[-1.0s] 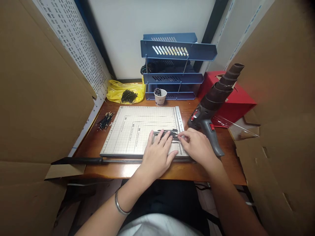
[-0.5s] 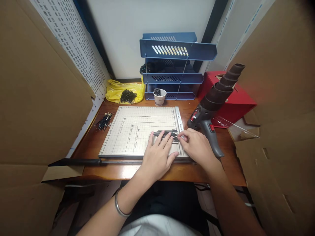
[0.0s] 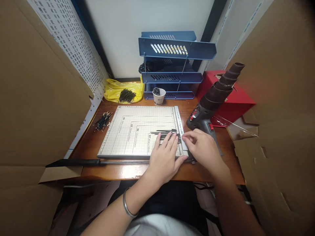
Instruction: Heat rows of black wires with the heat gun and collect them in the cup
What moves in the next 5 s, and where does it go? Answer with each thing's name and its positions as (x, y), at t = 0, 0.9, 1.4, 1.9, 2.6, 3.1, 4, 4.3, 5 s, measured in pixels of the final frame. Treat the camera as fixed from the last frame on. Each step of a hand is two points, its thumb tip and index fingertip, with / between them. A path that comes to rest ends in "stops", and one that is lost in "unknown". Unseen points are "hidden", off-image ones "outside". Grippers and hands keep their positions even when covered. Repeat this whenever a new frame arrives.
left hand: (187, 155)/(178, 137) (180, 153)/(173, 137) (176, 145)/(168, 131) (179, 146)/(173, 132) (182, 144)/(175, 130) (170, 126)/(172, 127) (137, 101)/(135, 101) (131, 92)/(127, 90) (175, 142)/(172, 127)
right hand: (185, 137)/(182, 139) (180, 142)/(178, 145) (183, 137)/(179, 138) (184, 134)/(181, 134) (180, 131)/(178, 133) (185, 131)/(183, 133) (190, 153)/(189, 151) (190, 154)/(190, 152) (186, 140)/(184, 140)

